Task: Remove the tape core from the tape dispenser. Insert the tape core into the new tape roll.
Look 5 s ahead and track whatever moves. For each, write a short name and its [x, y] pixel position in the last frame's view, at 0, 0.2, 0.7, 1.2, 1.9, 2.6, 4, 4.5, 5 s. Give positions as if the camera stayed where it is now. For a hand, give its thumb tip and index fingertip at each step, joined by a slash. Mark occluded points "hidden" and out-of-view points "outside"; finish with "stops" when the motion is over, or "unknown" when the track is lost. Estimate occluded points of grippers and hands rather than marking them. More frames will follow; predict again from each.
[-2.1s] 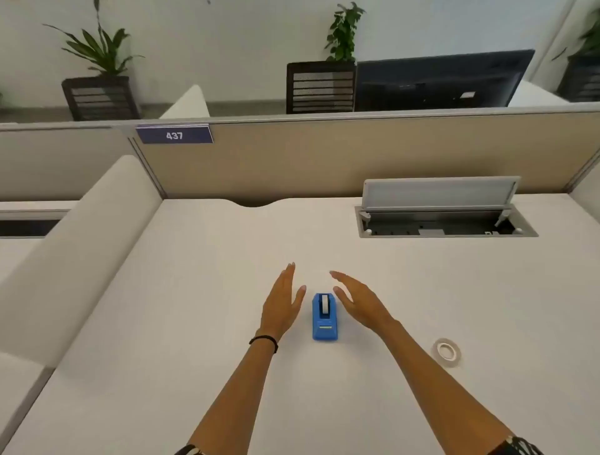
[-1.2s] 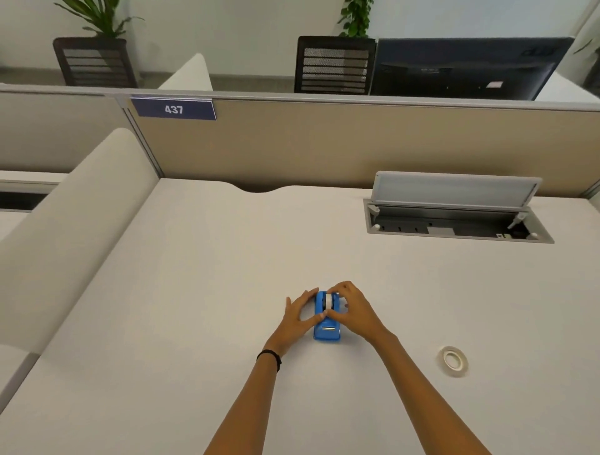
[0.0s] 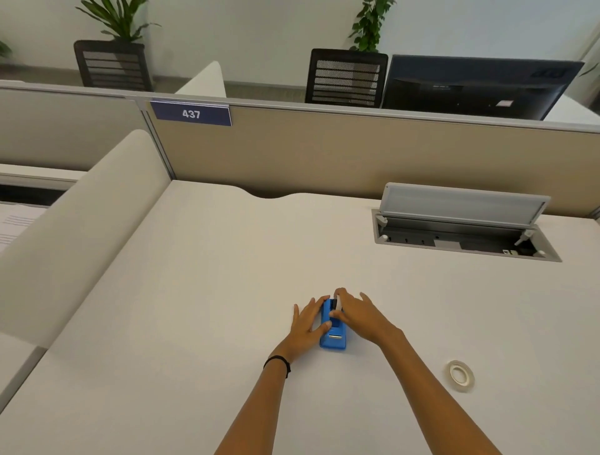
small white tape roll: [338, 303] [342, 301] [370, 347] [410, 399] [362, 410] [358, 407] [379, 379] [417, 317] [417, 304]
black tape core: [334, 304] [337, 301] [370, 348] [410, 398] [362, 409] [358, 405] [344, 385] [343, 376] [344, 376]
left hand: [330, 318]/[326, 295] [330, 318]/[327, 296] [321, 324]/[321, 305] [314, 351]/[315, 330] [360, 414]/[363, 395] [351, 404]/[354, 396] [343, 385]/[347, 377] [344, 379]/[346, 369] [344, 379]/[348, 370]
right hand: [333, 307]/[336, 302] [334, 306]/[336, 298] [365, 355]/[365, 336] [407, 399]/[408, 390] [359, 414]/[361, 403] [356, 408]/[364, 402] [379, 373]/[379, 374] [419, 320]/[417, 321] [442, 325]/[437, 312]

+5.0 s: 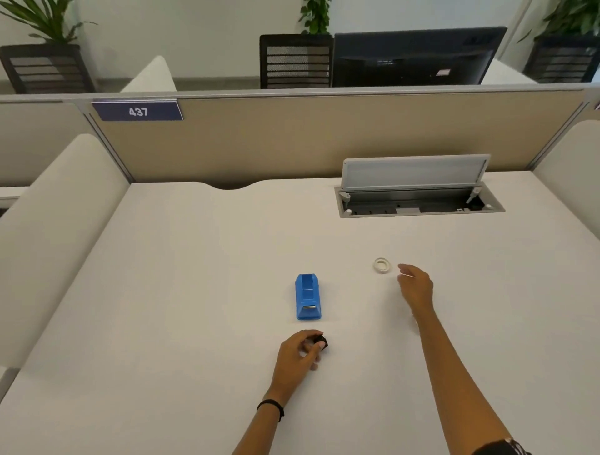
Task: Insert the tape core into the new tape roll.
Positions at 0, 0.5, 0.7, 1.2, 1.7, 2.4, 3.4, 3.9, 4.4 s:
black tape core: [321, 341] [319, 345] [316, 348] [308, 357] [308, 358] [311, 356] [324, 354] [322, 347] [322, 349]
larger clear tape roll: [424, 323] [424, 323] [423, 330] [388, 343] [346, 354] [318, 358] [322, 355] stops
left hand: [322, 343]/[324, 334] [319, 346]/[322, 339] [316, 349]/[319, 344] [307, 359]/[310, 355] [306, 361]/[309, 352] [312, 359]/[315, 348] [318, 356]/[322, 349] stops
right hand: [404, 280]/[400, 270] [422, 340]/[411, 311] [430, 343]/[414, 321] [379, 346]/[377, 332] [339, 357]/[339, 340] [311, 365]/[314, 331] [319, 363]/[320, 340] [317, 355]/[319, 341] [319, 350]/[322, 344]

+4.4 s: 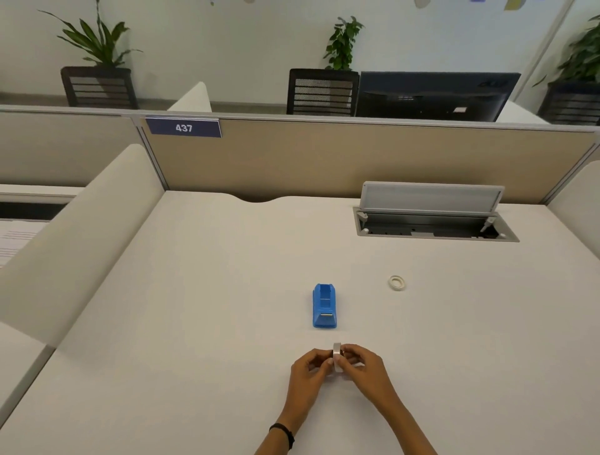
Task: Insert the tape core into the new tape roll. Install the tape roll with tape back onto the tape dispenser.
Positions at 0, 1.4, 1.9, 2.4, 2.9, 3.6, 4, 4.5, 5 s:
black tape core: [337, 355] [324, 290] [323, 291] [324, 292] [324, 291] [324, 286] [324, 287] [324, 286] [323, 292]
larger clear tape roll: [337, 356] [327, 289] [327, 290] [329, 290] [329, 290] [330, 286] [329, 287] stops
left hand: [332, 357]/[338, 353] [327, 299]/[322, 280] [325, 300]/[321, 281] [328, 301]/[321, 283] [329, 302]/[323, 285] [329, 286]/[324, 280] [328, 285]/[324, 279] [329, 286]/[324, 280] [318, 287]/[322, 281]
right hand: [334, 356]/[337, 350] [324, 298]/[324, 283] [323, 296]/[324, 287] [326, 299]/[325, 285] [323, 300]/[327, 287] [326, 298]/[329, 287] [325, 299]/[328, 289] [326, 299]/[326, 288] [324, 301]/[321, 286]

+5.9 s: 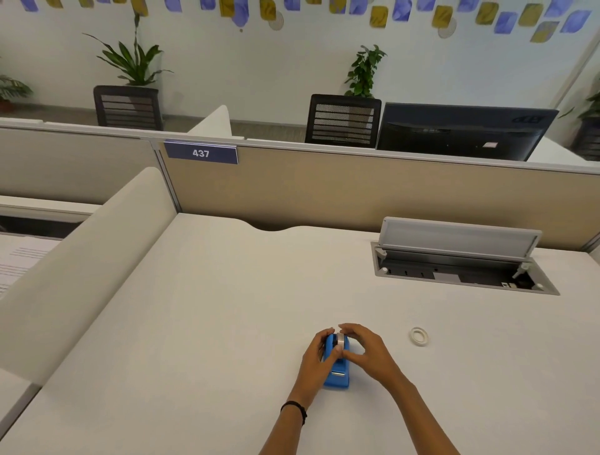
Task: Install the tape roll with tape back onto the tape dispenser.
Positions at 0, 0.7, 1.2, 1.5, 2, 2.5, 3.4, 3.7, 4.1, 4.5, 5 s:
right hand: [337, 350]/[339, 326] [340, 339]/[339, 338] [341, 335]/[338, 338] [342, 330]/[339, 334] [341, 324]/[339, 329] [342, 337]/[341, 339] [341, 318]/[342, 324] [340, 317]/[341, 323] [341, 311]/[342, 319] [344, 334]/[339, 327] [340, 323]/[340, 320]

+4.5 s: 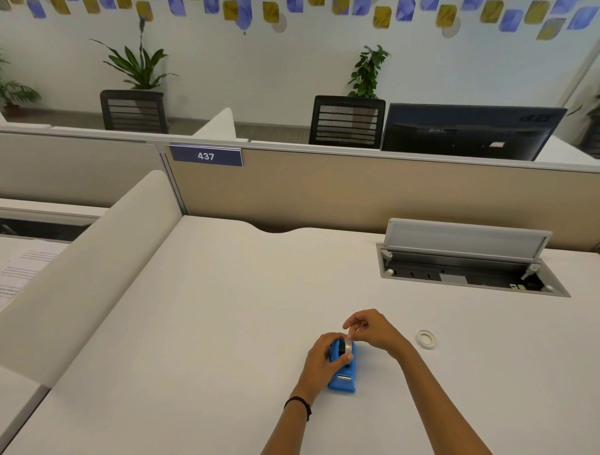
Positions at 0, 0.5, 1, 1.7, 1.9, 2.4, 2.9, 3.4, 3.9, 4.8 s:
left hand: [352, 352]/[346, 336] [354, 353]/[346, 335] [334, 343]/[340, 334] stops
right hand: [350, 337]/[345, 330] [345, 326]/[346, 323] [349, 344]/[349, 348] [343, 376]/[344, 379] [354, 392]/[349, 394] [337, 391]/[344, 396] [336, 425]/[343, 407] [336, 399]/[345, 409] [334, 429]/[341, 411] [333, 437]/[341, 413]

